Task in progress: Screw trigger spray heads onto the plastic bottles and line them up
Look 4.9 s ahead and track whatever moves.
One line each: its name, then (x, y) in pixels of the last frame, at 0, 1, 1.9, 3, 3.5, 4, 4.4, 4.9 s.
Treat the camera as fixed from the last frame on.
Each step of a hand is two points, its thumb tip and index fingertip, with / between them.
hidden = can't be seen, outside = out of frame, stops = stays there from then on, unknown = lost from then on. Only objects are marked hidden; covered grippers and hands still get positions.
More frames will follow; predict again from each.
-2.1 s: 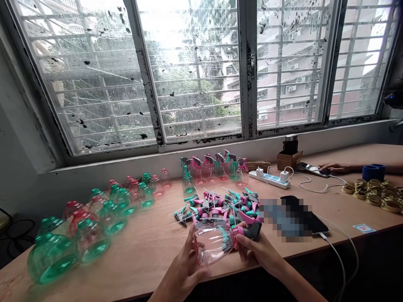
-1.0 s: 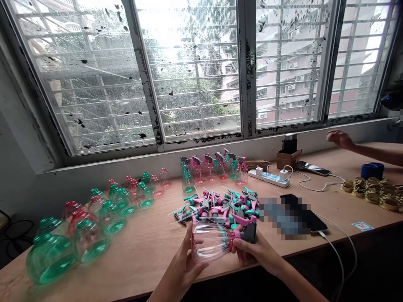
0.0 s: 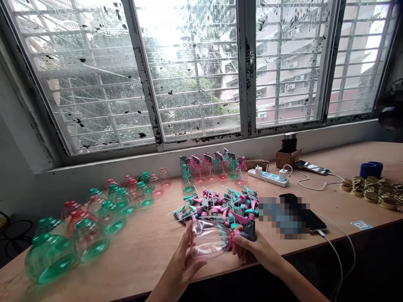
clear pink bottle with trigger spray head: (215, 238) (215, 241) (216, 240) (215, 242) (215, 244) (214, 247) (214, 248) (213, 208)
left hand: (201, 256)/(192, 222) (203, 259)/(194, 222) (204, 260)/(192, 223) (202, 260)/(192, 223) (201, 262)/(189, 222) (206, 269)/(199, 232) (208, 270)/(200, 235) (204, 257)/(191, 222)
right hand: (234, 236)/(235, 236) (233, 236)/(235, 239) (233, 236)/(237, 242) (232, 238)/(235, 247) (232, 240)/(234, 252) (232, 239)/(237, 262) (233, 235)/(236, 246) (221, 196)/(221, 197)

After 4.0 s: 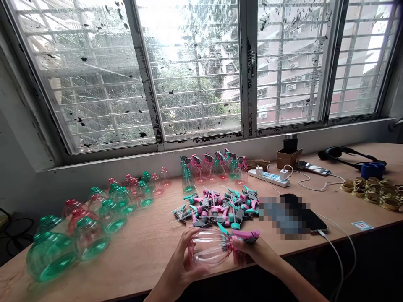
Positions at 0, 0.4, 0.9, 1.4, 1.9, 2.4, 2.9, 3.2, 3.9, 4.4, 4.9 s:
clear pink bottle with trigger spray head: (214, 246) (214, 247) (214, 208) (201, 177) stops
clear green plastic bottle: (92, 237) (92, 237) (92, 237) (92, 237) (92, 237) (92, 237) (96, 240) (148, 238) (192, 234) (198, 236) (207, 239)
teal and gray trigger spray head: hidden hidden (233, 239) (233, 239) (233, 239) (233, 239) (233, 239) (234, 239) (230, 240) (298, 260) (259, 247)
left hand: (206, 268)/(198, 231) (207, 269)/(200, 234) (204, 257)/(191, 221) (202, 255)/(193, 222) (204, 259)/(193, 223) (168, 230)/(159, 212) (113, 215)/(97, 213) (157, 223)/(141, 211) (201, 246)/(188, 219) (197, 245)/(191, 217) (207, 253)/(198, 220)
right hand: (232, 238)/(237, 262) (233, 235)/(236, 246) (221, 195)/(221, 196) (204, 171)/(206, 168) (198, 174)/(199, 171) (207, 206)/(202, 184) (237, 246)/(230, 227) (234, 247)/(226, 231) (238, 242)/(229, 236) (298, 231)/(285, 240) (249, 220)/(240, 224)

